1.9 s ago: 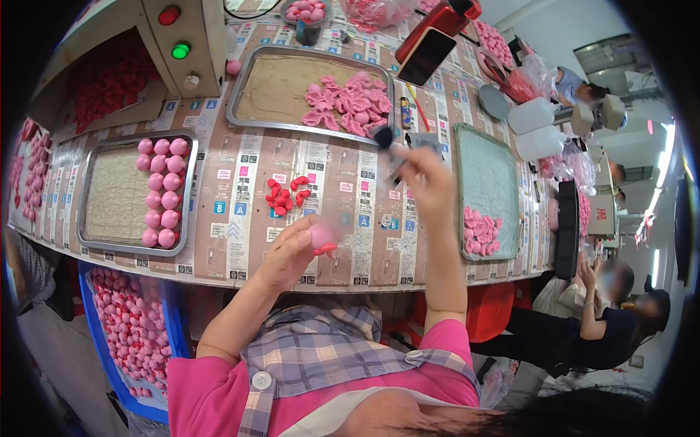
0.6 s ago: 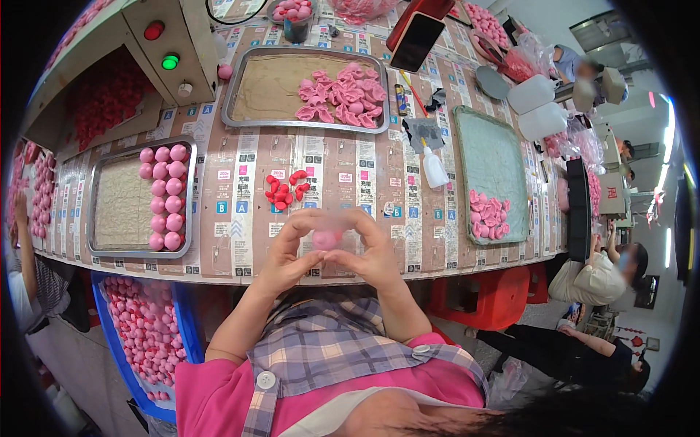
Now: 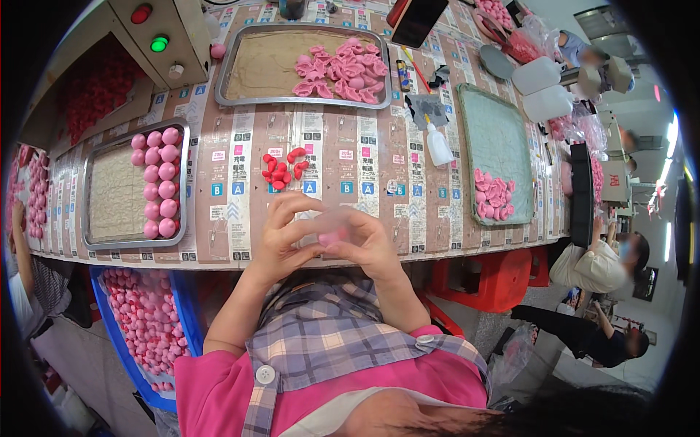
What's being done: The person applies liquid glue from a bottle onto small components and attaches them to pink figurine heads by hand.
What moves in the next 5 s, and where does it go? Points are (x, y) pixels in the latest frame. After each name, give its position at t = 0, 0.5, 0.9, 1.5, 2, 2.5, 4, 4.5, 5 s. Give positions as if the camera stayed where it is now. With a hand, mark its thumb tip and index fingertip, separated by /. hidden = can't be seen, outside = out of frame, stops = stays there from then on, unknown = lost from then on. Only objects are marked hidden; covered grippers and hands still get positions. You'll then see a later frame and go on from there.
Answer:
left hand: (329, 246)/(329, 223) (332, 253)/(333, 230) (333, 253)/(336, 231) (338, 257)/(337, 232) (342, 257)/(337, 230) (338, 256)/(338, 229) (337, 253)/(333, 232) (335, 245)/(321, 233) (335, 245)/(323, 233)
right hand: (328, 245)/(326, 219) (329, 249)/(327, 227) (332, 249)/(328, 228) (337, 246)/(327, 229) (346, 238)/(323, 229) (331, 248)/(331, 228) (336, 245)/(335, 220) (327, 247)/(344, 222) (339, 241)/(343, 216)

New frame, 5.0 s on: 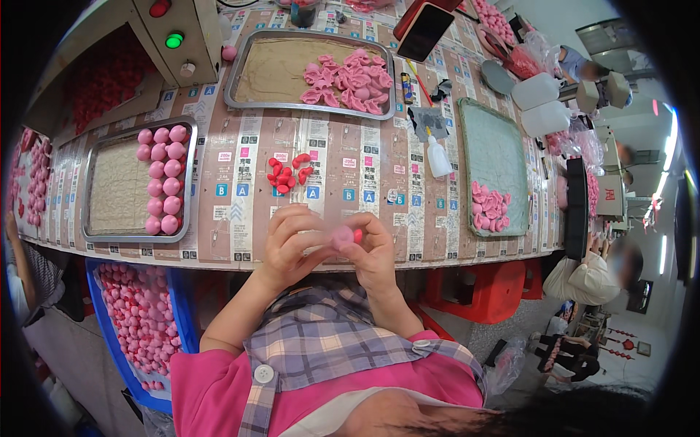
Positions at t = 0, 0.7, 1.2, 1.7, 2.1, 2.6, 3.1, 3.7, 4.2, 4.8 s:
pink figurine head with red bow: (345, 237) (340, 235) (337, 236) (341, 236) (341, 235) (337, 238) (300, 192) (214, 90) stops
left hand: (336, 249)/(325, 236) (329, 243)/(325, 217) (335, 246)/(331, 215) (332, 244)/(337, 218) (342, 252)/(339, 221) (321, 227)/(349, 230) (298, 196)/(308, 186) (220, 92)/(215, 82) (163, 149)/(165, 137) (312, 94)/(307, 82)
right hand: (340, 246)/(344, 222) (333, 249)/(344, 222) (331, 248)/(341, 221) (341, 246)/(346, 220) (358, 222)/(355, 220) (351, 235)/(352, 225) (371, 227)/(370, 220) (363, 220)/(359, 215) (331, 185)/(335, 177) (343, 203)/(347, 194)

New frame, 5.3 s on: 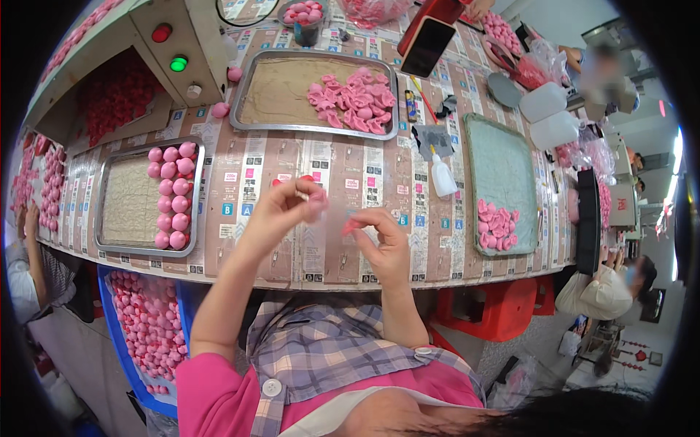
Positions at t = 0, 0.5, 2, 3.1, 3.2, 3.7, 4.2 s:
hollow pink figurine head shell: (315, 204) (329, 232) (338, 257) (326, 224) (326, 226) (320, 223) (313, 227)
small red bow piece: (350, 227) hidden (344, 264) (338, 228) (332, 234) (325, 239) (315, 243)
left hand: (319, 204)/(320, 197) (330, 239)/(330, 223) (333, 261)/(335, 238) (324, 235)/(329, 211) (330, 235)/(330, 207) (322, 233)/(319, 206) (314, 241)/(312, 212)
right hand: (354, 229)/(353, 214) (353, 245)/(346, 232) (347, 241)/(345, 230) (342, 238)/(347, 224) (337, 244)/(343, 227) (463, 180)/(466, 174) (431, 178)/(445, 185)

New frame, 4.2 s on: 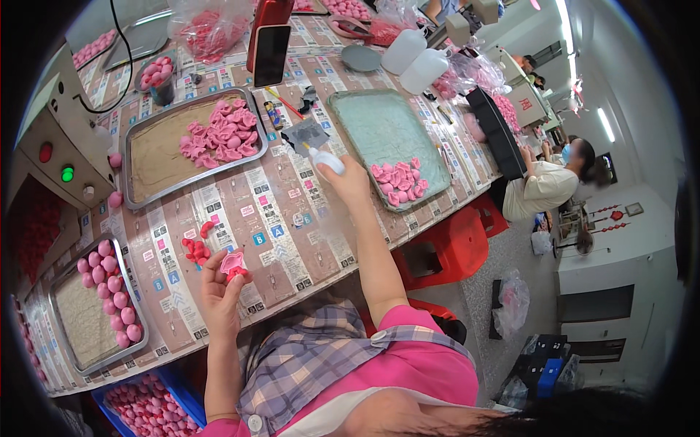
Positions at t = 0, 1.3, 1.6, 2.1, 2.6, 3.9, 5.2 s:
white plastic glue bottle: (327, 163) (291, 276) (290, 276) (296, 276) (297, 262) (302, 261) (336, 155)
hollow pink figurine head shell: (232, 262) (266, 271) (266, 273) (265, 271) (264, 271) (260, 270) (243, 267)
small red bow piece: (241, 275) hidden hidden hidden hidden (260, 282) (249, 278)
left hand: (238, 274)/(225, 250) (275, 285)/(265, 258) (274, 284)/(265, 258) (273, 285)/(263, 258) (273, 284)/(261, 256) (270, 285)/(254, 258) (254, 283)/(238, 258)
right hand: (319, 168)/(337, 168) (290, 296)/(305, 255) (288, 293)/(301, 255) (296, 297)/(313, 254) (299, 280)/(314, 238) (302, 279)/(320, 241) (333, 156)/(344, 147)

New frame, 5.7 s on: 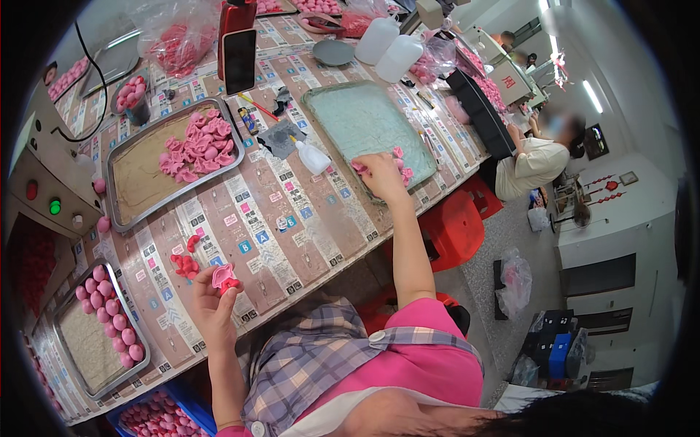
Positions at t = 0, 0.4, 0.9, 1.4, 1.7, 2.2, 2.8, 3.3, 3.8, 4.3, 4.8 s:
hollow pink figurine head shell: (223, 275) (234, 276) (234, 279) (233, 280) (235, 279) (240, 280) (253, 287) (252, 285) (255, 287) stops
small red bow piece: (231, 286) (239, 288) (237, 290) (237, 291) (240, 290) (244, 292) (256, 296) (253, 293) hidden hidden hidden
small pink cap piece: (359, 166) (307, 202) (277, 238) (276, 250) (272, 250) (268, 252) (253, 282) (253, 281) (255, 284) (255, 288) (253, 289)
left hand: (232, 288)/(215, 266) (242, 290)/(226, 266) (243, 293)/(228, 267) (243, 293)/(228, 267) (245, 293)/(230, 266) (249, 295)/(235, 267) (261, 298)/(252, 274) (262, 294)/(246, 277) (256, 296)/(247, 276) (260, 305)/(250, 280) (259, 303)/(253, 282)
right hand: (363, 167)/(358, 161) (311, 201)/(310, 193) (284, 238)/(284, 221) (279, 256)/(276, 245) (278, 258)/(272, 241) (273, 260)/(270, 243) (265, 293)/(252, 271) (264, 287)/(249, 268) (260, 292)/(251, 264) (264, 301)/(247, 277) (265, 302)/(248, 278)

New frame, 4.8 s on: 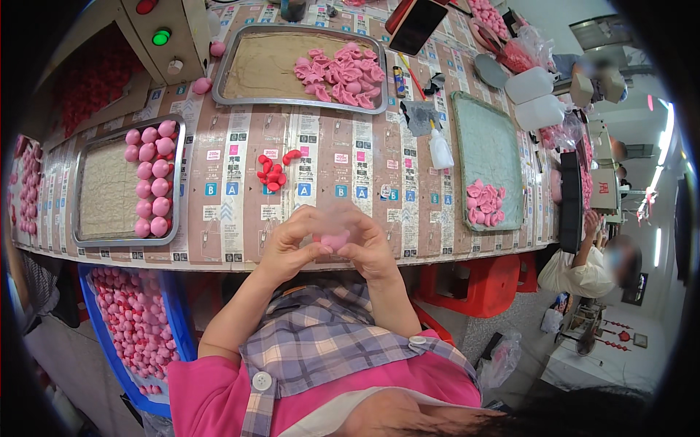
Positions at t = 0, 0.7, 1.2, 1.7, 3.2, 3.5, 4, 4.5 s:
hollow pink figurine head shell: (332, 238) (324, 227) (320, 233) (320, 231) (329, 234) (330, 234) (327, 233) (324, 238)
left hand: (331, 252)/(336, 229) (302, 227)/(323, 201) (307, 222)/(336, 197) (302, 231)/(330, 215) (313, 224)/(348, 213) (315, 225)/(343, 206) (333, 247)/(327, 210) (333, 249)/(328, 230)
right hand: (340, 254)/(335, 223) (322, 245)/(330, 216) (310, 244)/(316, 218) (311, 242)/(320, 217) (314, 248)/(328, 222) (317, 248)/(329, 222) (329, 250)/(336, 226) (329, 251)/(335, 238)

